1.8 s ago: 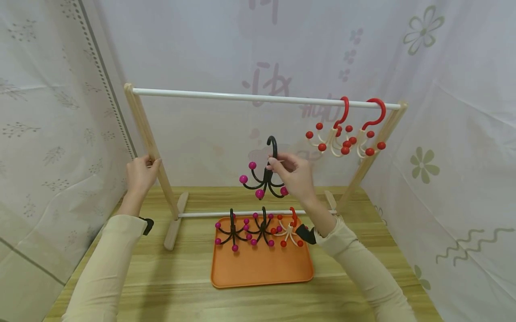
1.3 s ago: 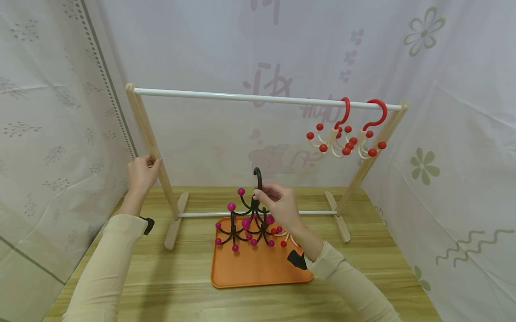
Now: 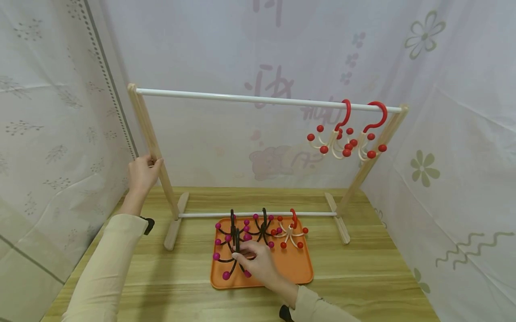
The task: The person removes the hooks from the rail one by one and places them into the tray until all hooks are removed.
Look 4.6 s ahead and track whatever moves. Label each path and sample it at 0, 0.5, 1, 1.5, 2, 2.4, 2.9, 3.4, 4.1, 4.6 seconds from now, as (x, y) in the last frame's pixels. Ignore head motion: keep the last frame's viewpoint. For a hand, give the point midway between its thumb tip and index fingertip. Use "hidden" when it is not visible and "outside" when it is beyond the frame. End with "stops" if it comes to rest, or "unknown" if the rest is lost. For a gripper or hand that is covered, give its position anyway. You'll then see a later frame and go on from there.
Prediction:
right hand: (226, 256) (222, 263) (221, 263) (229, 244) (264, 189) (308, 145) (347, 115) (340, 116) (339, 114) (342, 110)

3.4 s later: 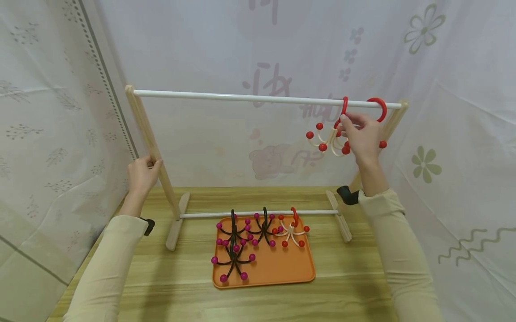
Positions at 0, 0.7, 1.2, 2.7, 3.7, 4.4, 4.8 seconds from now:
red and cream hook hanger: (334, 133) (334, 134) (333, 129) (296, 191) (281, 231) (269, 253) (267, 256)
right hand: (338, 113) (338, 111) (340, 108) (298, 180) (280, 223) (267, 246) (264, 250)

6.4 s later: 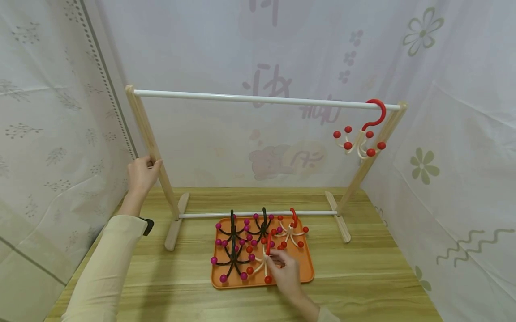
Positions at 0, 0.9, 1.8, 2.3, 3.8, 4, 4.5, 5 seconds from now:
red and cream hook hanger: (360, 137) (360, 137) (360, 137) (360, 137) (360, 131) (360, 140) (348, 165) (332, 188)
right hand: (259, 257) (265, 248) (355, 149) (378, 123) (375, 112) (373, 120) (358, 149) (339, 175)

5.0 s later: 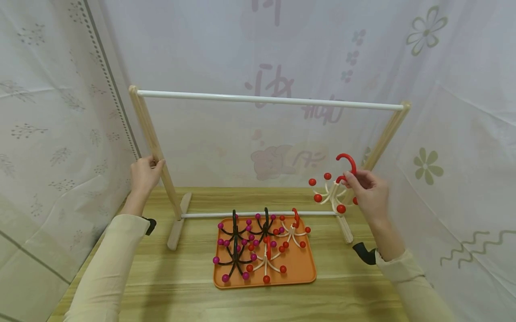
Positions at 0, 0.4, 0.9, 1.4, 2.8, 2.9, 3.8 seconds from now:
red and cream hook hanger: (335, 189) (324, 206) (312, 226) (305, 244) (299, 258) stops
right hand: (341, 176) (330, 193) (316, 215) (306, 235) (295, 256) (294, 257) (307, 243)

